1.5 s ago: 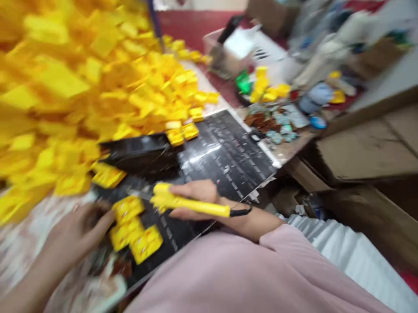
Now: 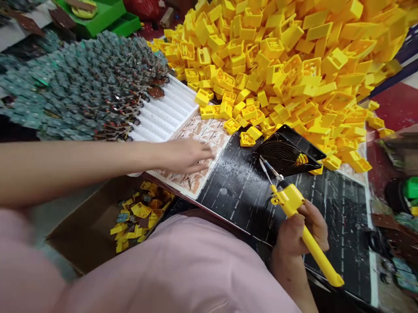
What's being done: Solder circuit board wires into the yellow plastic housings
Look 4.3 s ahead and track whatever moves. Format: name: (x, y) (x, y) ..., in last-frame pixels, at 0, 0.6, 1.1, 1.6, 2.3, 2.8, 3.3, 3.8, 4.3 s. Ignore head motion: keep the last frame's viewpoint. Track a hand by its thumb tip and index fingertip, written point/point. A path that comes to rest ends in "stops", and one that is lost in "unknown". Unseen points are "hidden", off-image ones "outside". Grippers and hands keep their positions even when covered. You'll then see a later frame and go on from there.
yellow soldering iron: (298, 216) (319, 223) (291, 207) (268, 205) (268, 197) (280, 195) (258, 160) (253, 159) (251, 159)
yellow plastic housing: (232, 126) (203, 139) (203, 142) (203, 142) (203, 142) (203, 142) (219, 143) (228, 111) (231, 113)
yellow plastic housing: hidden (222, 153) (242, 171) (240, 167) (240, 167) (240, 167) (246, 171) (232, 168) (238, 168)
yellow plastic housing: (247, 140) (223, 175) (229, 197) (229, 195) stops
yellow plastic housing: (255, 133) (237, 165) (262, 192) (252, 195) (249, 198) (244, 205) stops
left hand: (227, 157)/(238, 140) (221, 177)/(226, 173) (239, 175)/(243, 172) (220, 193)/(237, 195) (207, 191)/(211, 165) (209, 164)/(210, 153) (225, 155)/(223, 139) (236, 111)/(230, 112) (228, 108)/(229, 106)
right hand: (294, 214)/(302, 204) (313, 225)/(332, 211) (266, 206)/(266, 201) (252, 211)/(251, 206) (239, 215)/(251, 198) (246, 211)/(254, 193) (241, 174)/(239, 162) (229, 176)/(238, 161) (237, 177)/(238, 161)

